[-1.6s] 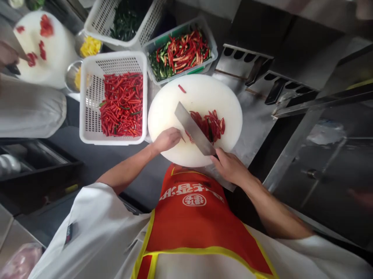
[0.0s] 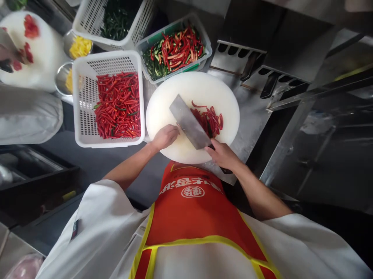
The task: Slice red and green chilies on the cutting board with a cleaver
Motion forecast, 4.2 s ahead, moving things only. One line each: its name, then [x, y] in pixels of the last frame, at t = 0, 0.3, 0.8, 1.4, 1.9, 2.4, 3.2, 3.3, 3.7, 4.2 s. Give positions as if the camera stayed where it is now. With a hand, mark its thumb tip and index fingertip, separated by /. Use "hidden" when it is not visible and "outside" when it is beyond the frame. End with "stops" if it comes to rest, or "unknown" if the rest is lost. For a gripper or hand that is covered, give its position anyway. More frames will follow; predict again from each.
steel cleaver with black handle: [194, 128] [243, 131] [219, 139] [206, 113] [175, 52] [225, 121] [195, 137] [190, 126] [175, 82] [191, 113]
pile of sliced red chilies: [210, 120] [210, 120] [208, 124] [198, 93] [160, 55] hidden hidden hidden hidden hidden
left hand: [179, 135]/[180, 135] [191, 118]/[192, 116] [217, 129]/[211, 110] [204, 82]/[199, 75] [160, 48]/[157, 45] [195, 85]/[196, 76] [190, 118]/[190, 109] [184, 105]/[185, 98] [166, 57]/[167, 54] [168, 61]/[160, 54]
right hand: [206, 147]/[209, 150] [241, 153]/[243, 158] [221, 158]/[222, 163] [204, 131]/[207, 136] [177, 78]/[181, 78] [222, 139]/[224, 146] [193, 156]/[195, 159] [188, 146]/[192, 149] [175, 103]/[179, 106] [190, 132]/[192, 136]

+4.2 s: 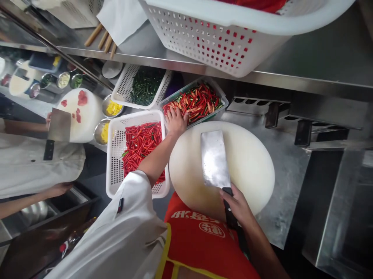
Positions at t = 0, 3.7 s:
left hand: [187, 115]/[179, 109] [149, 144]/[142, 142]

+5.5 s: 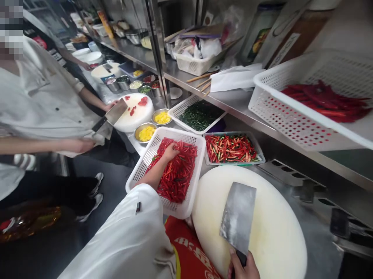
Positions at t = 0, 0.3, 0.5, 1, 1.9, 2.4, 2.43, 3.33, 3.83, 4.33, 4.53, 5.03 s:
steel cleaver with black handle: [238, 222] [240, 224] [237, 226] [258, 248] outside outside outside [313, 277] [295, 272] [297, 264] [298, 271] [291, 269]
handful of whole chilies: hidden [167, 145] [165, 150] [223, 190] [230, 189] stops
single red chili: hidden hidden hidden hidden hidden [230, 227] [235, 235] [273, 238] hidden hidden hidden hidden
single slender red chili: hidden hidden hidden hidden hidden [244, 220] [244, 220] [244, 220] [245, 224] [262, 242] [269, 250] [269, 249]
curved green chili: hidden hidden hidden [227, 202] [240, 208] stops
left hand: [178, 151]/[178, 147] [172, 145]/[169, 141] [170, 147]/[168, 143] [230, 189]/[235, 185] [235, 210]/[236, 210] [231, 230]/[230, 229] [235, 236]/[235, 234] [271, 237]/[271, 239] [251, 220]/[248, 218] unknown
right hand: [231, 242]/[234, 251] [229, 246]/[236, 255] [228, 249]/[234, 260] [242, 268]/outside outside outside outside outside outside outside outside outside

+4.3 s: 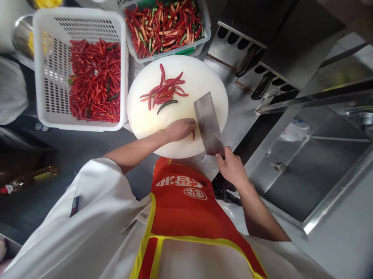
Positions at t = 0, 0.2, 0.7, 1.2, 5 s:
steel cleaver with black handle: [210, 130] [209, 134] [205, 135] [201, 147] hidden
single slender red chili: [189, 126] [194, 130] [194, 129] [198, 111] hidden
right hand: [217, 155]/[220, 156] [218, 159]/[222, 160] [211, 159]/[215, 160] [213, 171]/[217, 173] unknown

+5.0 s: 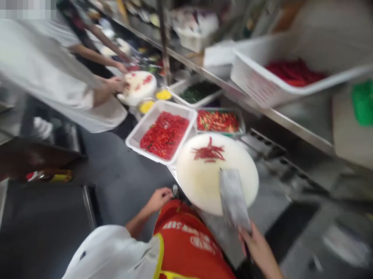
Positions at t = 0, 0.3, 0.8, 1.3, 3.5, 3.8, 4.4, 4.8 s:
steel cleaver with black handle: hidden [240, 202] [234, 195] [230, 196] hidden hidden [232, 199] [230, 189]
left hand: [171, 196]/[172, 197] [203, 167]/[204, 168] [218, 179]/[218, 181] [218, 180]/[218, 182] [211, 178]/[211, 177] [214, 178]/[214, 179] [219, 181]/[218, 184] [217, 180]/[217, 182]

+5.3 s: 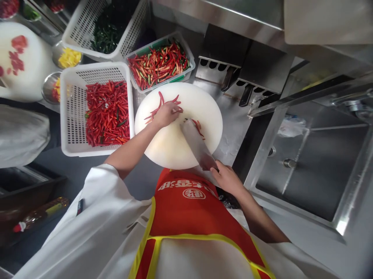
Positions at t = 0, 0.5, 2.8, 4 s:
left hand: [178, 114]/[178, 114] [186, 128]/[186, 126] [247, 185]/[251, 180] [181, 141]/[185, 142]
right hand: [211, 168]/[213, 172] [212, 165]/[214, 168] [207, 180]/[206, 179] [212, 168]/[212, 171]

